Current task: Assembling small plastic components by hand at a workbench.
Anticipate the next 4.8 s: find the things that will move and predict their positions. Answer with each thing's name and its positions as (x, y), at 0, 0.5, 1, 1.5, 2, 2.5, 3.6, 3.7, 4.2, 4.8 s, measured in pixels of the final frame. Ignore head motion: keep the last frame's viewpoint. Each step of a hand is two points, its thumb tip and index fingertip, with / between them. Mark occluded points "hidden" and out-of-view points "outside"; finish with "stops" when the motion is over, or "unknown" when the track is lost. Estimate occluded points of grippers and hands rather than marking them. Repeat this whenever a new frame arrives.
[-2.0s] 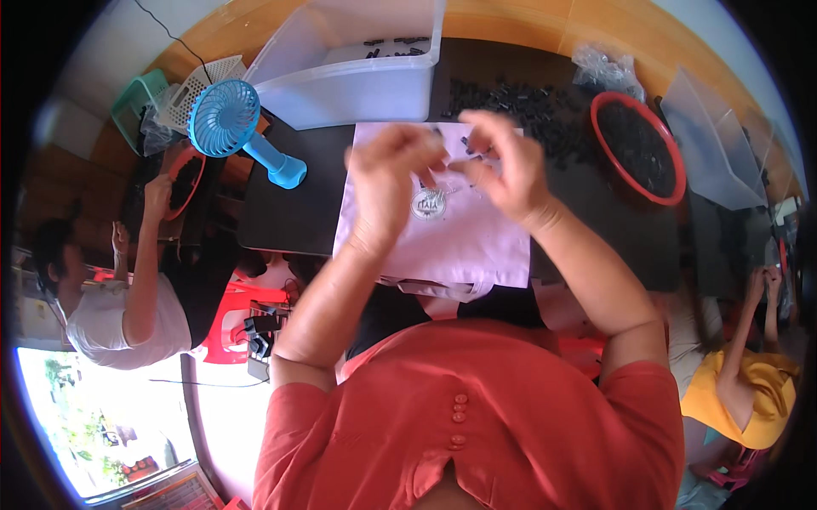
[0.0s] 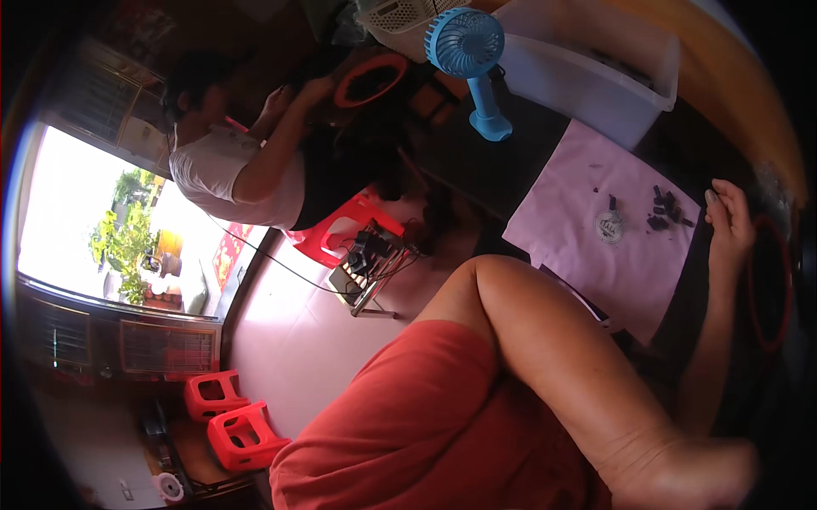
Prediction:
right hand: (711, 197)/(713, 181) (692, 187)/(698, 178) (685, 190)/(692, 182) (688, 192)/(694, 187) (748, 305)/(757, 299) (752, 321)/(758, 316) (752, 215)/(748, 210) (751, 211)/(747, 202) (678, 223)/(676, 204) (669, 242)/(662, 235)

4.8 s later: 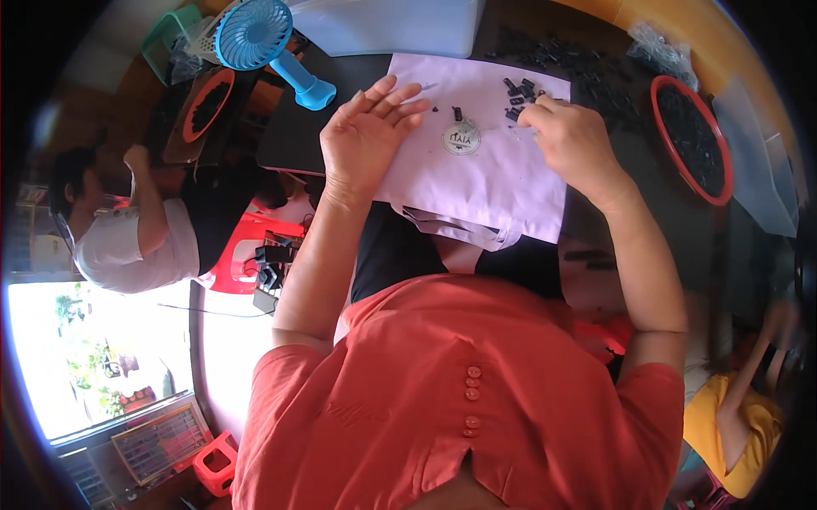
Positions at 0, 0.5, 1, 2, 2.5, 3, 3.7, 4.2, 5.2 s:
small black plastic part: hidden (515, 117) (531, 113) (526, 110) (452, 107) (400, 108) (391, 104) (393, 107) (411, 92)
left hand: (353, 94)/(391, 78) (400, 109)/(413, 96) (542, 132)/(527, 111) (529, 122)/(528, 108) (460, 117)/(453, 101) (406, 116)/(400, 103) (394, 112)/(391, 98) (394, 115)/(393, 99) (408, 99)/(409, 87)
right hand: (543, 127)/(530, 123) (532, 122)/(519, 110) (543, 109)/(530, 87) (545, 103)/(533, 92) (541, 110)/(526, 103) (539, 109)/(528, 106) (546, 90)/(537, 88) (552, 92)/(543, 90) (551, 94)/(543, 92)

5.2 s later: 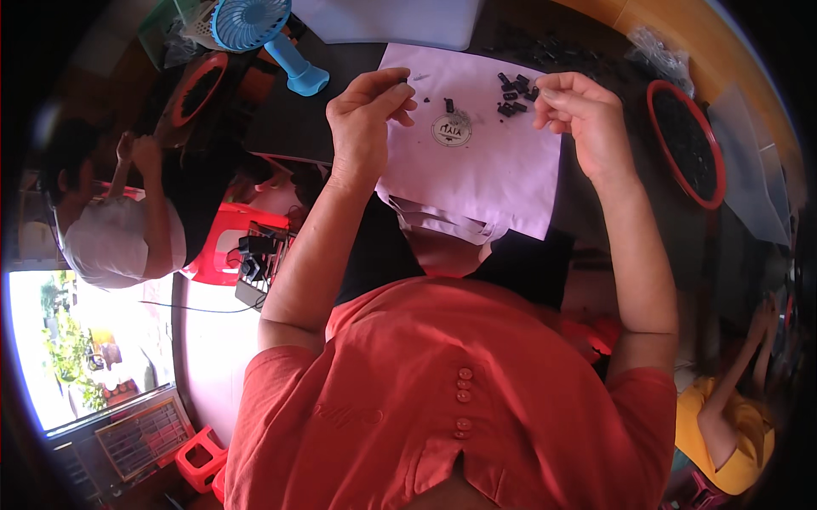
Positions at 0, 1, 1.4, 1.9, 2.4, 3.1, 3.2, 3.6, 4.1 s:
small black plastic part: (405, 80) (412, 88) (452, 93) (467, 96) (470, 101) (417, 95) stops
left hand: (402, 88)/(403, 76) (399, 84)/(407, 78) (432, 85)/(453, 83) (449, 93)/(468, 95) (453, 92)/(461, 91) (417, 102)/(418, 91) (420, 105)/(419, 93) stops
right hand: (548, 90)/(539, 87) (540, 100)/(534, 93) (518, 111)/(516, 96) (487, 103)/(482, 92) (483, 105)/(484, 99) (573, 93)/(567, 86) (567, 95)/(559, 88) (530, 89)/(519, 84) (505, 109)/(499, 102)

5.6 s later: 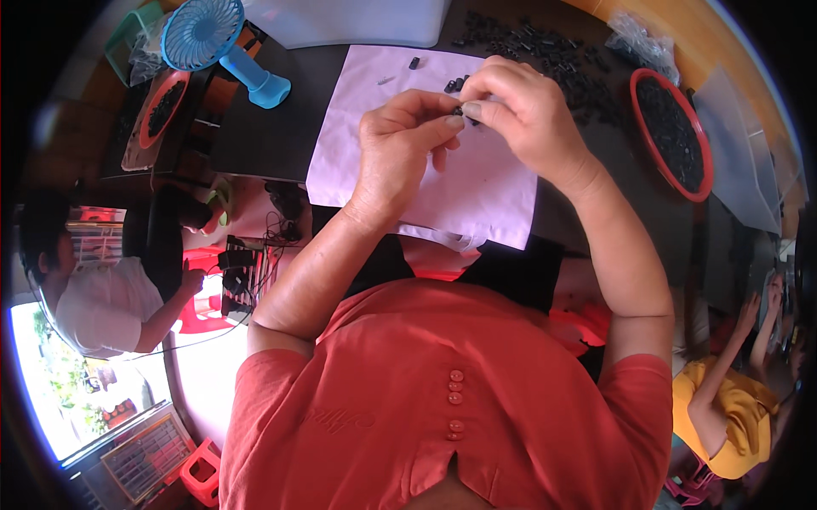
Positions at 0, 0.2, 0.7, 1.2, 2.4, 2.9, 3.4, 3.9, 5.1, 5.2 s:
small black plastic part: (457, 112) (438, 115) (468, 143) (470, 146) (500, 129) (493, 112) (479, 111) (460, 108) (473, 123) (474, 127)
small black plastic piece: (472, 120) (447, 117) hidden hidden hidden hidden hidden hidden hidden hidden
small black plastic piece: hidden hidden hidden hidden (561, 94) (491, 103) (482, 98) (464, 99) (474, 116) (473, 118)
left hand: (452, 118)/(455, 108) (439, 122)/(439, 113) (466, 154)/(470, 144) (468, 159)/(473, 144) (495, 147)/(491, 133) (492, 124)/(489, 117) (481, 121)/(480, 115) (455, 112)/(459, 111) (472, 133)/(475, 126) (474, 135)/(477, 129)
right hand: (476, 109)/(475, 103) (463, 118)/(459, 113) (627, 63)/(621, 58) (610, 82)/(608, 81) (563, 92)/(559, 85) (498, 108)/(489, 97) (490, 100)/(484, 89) (472, 103)/(466, 90) (479, 119)/(473, 110) (481, 121)/(477, 113)

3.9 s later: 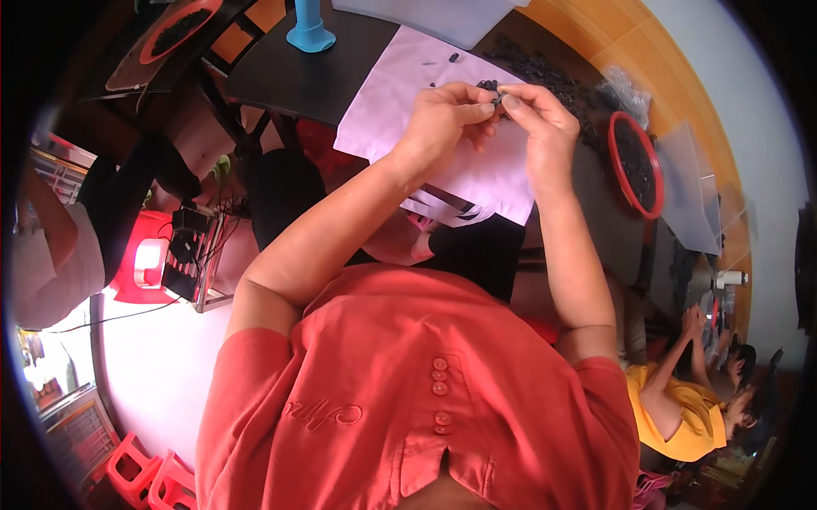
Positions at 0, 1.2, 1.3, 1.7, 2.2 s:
small black plastic part: (494, 102) (504, 116) (505, 118) (504, 121) (509, 115)
small black plastic piece: (500, 96) (508, 110) (508, 111) (509, 118) (508, 109)
left hand: (490, 104)/(491, 105) (502, 123)/(502, 119) (503, 125)/(503, 122) (496, 128)/(497, 124) (506, 122)/(505, 126)
right hand: (506, 100)/(503, 89) (512, 113)/(509, 105) (513, 115)/(513, 108) (512, 128)/(517, 117) (504, 126)/(519, 113)

